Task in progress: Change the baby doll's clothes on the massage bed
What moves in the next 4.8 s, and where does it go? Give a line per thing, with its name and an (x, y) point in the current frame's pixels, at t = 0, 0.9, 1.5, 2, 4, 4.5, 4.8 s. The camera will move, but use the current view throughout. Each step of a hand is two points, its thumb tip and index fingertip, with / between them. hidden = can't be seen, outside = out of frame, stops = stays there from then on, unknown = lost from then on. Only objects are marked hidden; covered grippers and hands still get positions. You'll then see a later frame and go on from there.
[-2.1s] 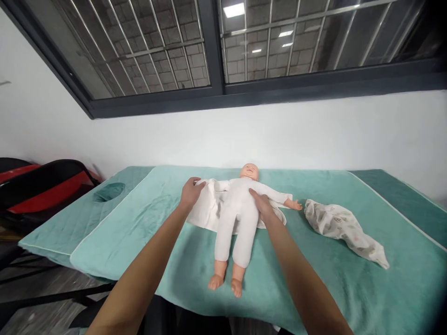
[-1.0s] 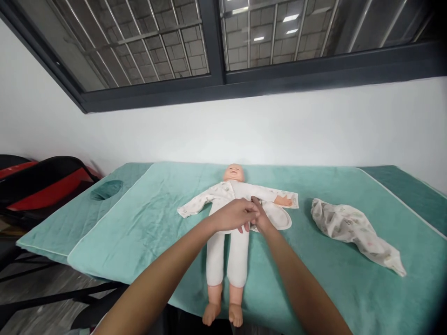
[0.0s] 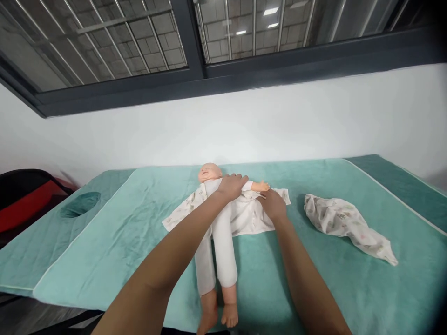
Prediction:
white patterned baby shirt: (234, 207) (230, 206) (217, 212) (214, 213) (226, 208) stops
left hand: (239, 187)/(243, 182) (247, 195)/(251, 190) (206, 199)/(209, 193) (198, 216)/(195, 218) (158, 217)/(158, 212) stops
right hand: (259, 197)/(260, 197) (246, 205)/(240, 186) (239, 212)/(232, 207) (230, 212)/(224, 202) unknown

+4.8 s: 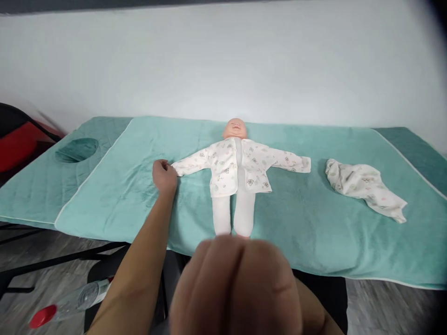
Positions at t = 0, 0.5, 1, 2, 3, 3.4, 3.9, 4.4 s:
left hand: (167, 168)/(167, 163) (167, 169)/(167, 163) (168, 169)/(167, 163) (233, 136)/(232, 142) (233, 131)/(234, 133) (235, 133)/(234, 135) (238, 138)/(238, 134) (231, 142)/(236, 140)

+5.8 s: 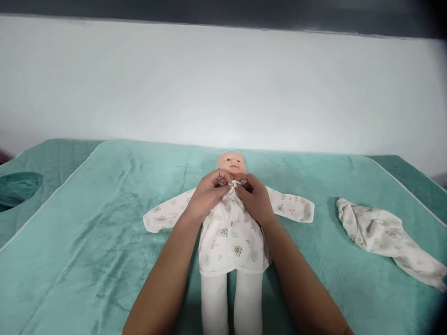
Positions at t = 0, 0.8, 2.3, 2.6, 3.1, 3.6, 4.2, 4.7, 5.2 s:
left hand: (233, 187)/(231, 184) (233, 184)/(237, 181) (230, 188)/(232, 187) (229, 187)/(231, 188) (227, 186)/(232, 185) (229, 188)/(228, 185) (227, 188)/(232, 185) (228, 195)/(229, 194) (235, 204)/(233, 205)
right hand: (238, 186)/(236, 181) (241, 183)/(239, 180) (236, 201)/(245, 209) (233, 195)/(238, 203) (237, 190)/(229, 185) (237, 185)/(230, 183) (241, 189)/(238, 188) (238, 202)/(248, 210) (238, 200)/(245, 208)

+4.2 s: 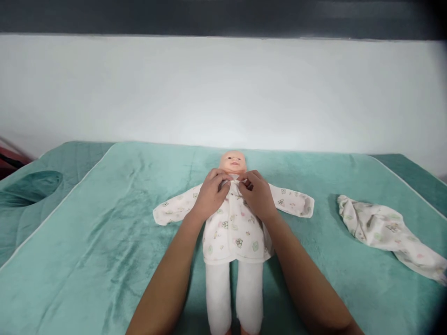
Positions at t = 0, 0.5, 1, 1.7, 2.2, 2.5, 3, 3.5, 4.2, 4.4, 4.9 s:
left hand: (229, 183)/(234, 180) (230, 189)/(231, 188) (236, 197)/(235, 199) (235, 194)/(233, 193) (234, 193)/(233, 193) (232, 192)/(232, 194) (232, 191)/(231, 190) (226, 178)/(231, 175) (230, 180)/(232, 178) (230, 182)/(230, 175) (229, 180)/(234, 178)
right hand: (242, 184)/(239, 183) (240, 196)/(249, 203) (240, 193)/(246, 201) (240, 186)/(242, 197) (239, 191)/(239, 194) (234, 197)/(238, 192) (233, 199)/(236, 191) (240, 185)/(241, 180) (239, 184)/(235, 181) stops

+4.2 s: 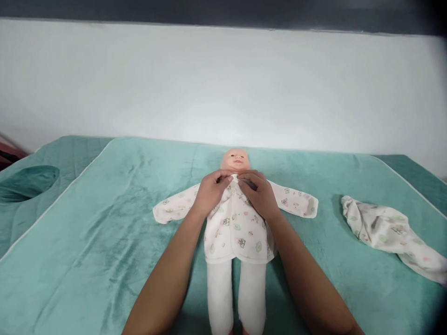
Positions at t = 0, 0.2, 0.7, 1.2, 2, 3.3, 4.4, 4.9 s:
left hand: (233, 178)/(235, 176) (233, 181)/(233, 173) (233, 179)/(238, 177) (232, 179)/(232, 181) (232, 178)/(237, 174) (226, 181)/(233, 177) (239, 219)/(234, 219) (235, 219)/(234, 221)
right hand: (243, 183)/(238, 180) (242, 184)/(238, 181) (242, 184)/(237, 182) (243, 184)/(238, 180) (245, 178)/(241, 174) (254, 176)/(250, 176) (246, 216)/(249, 226) (242, 216)/(247, 222)

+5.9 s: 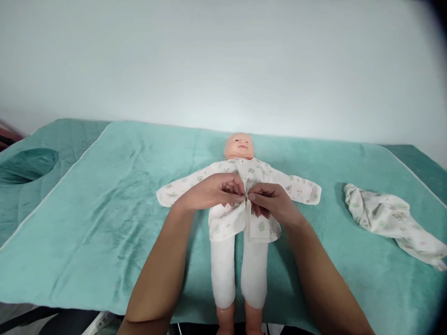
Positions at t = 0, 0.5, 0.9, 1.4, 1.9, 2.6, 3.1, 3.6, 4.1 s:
left hand: (244, 199)/(242, 197) (243, 198)/(240, 197) (244, 199)/(241, 196) (238, 200)/(238, 195) (233, 199)/(234, 195) (241, 199)/(238, 196) (220, 172)/(222, 166) (172, 202)/(163, 192) (220, 207)/(219, 202)
right hand: (249, 196)/(250, 204) (246, 200)/(246, 200) (242, 205)/(247, 199) (243, 205)/(247, 198) (243, 204)/(247, 199) (244, 199)/(245, 199) (263, 186)/(260, 172) (314, 188)/(317, 183) (290, 204)/(287, 198)

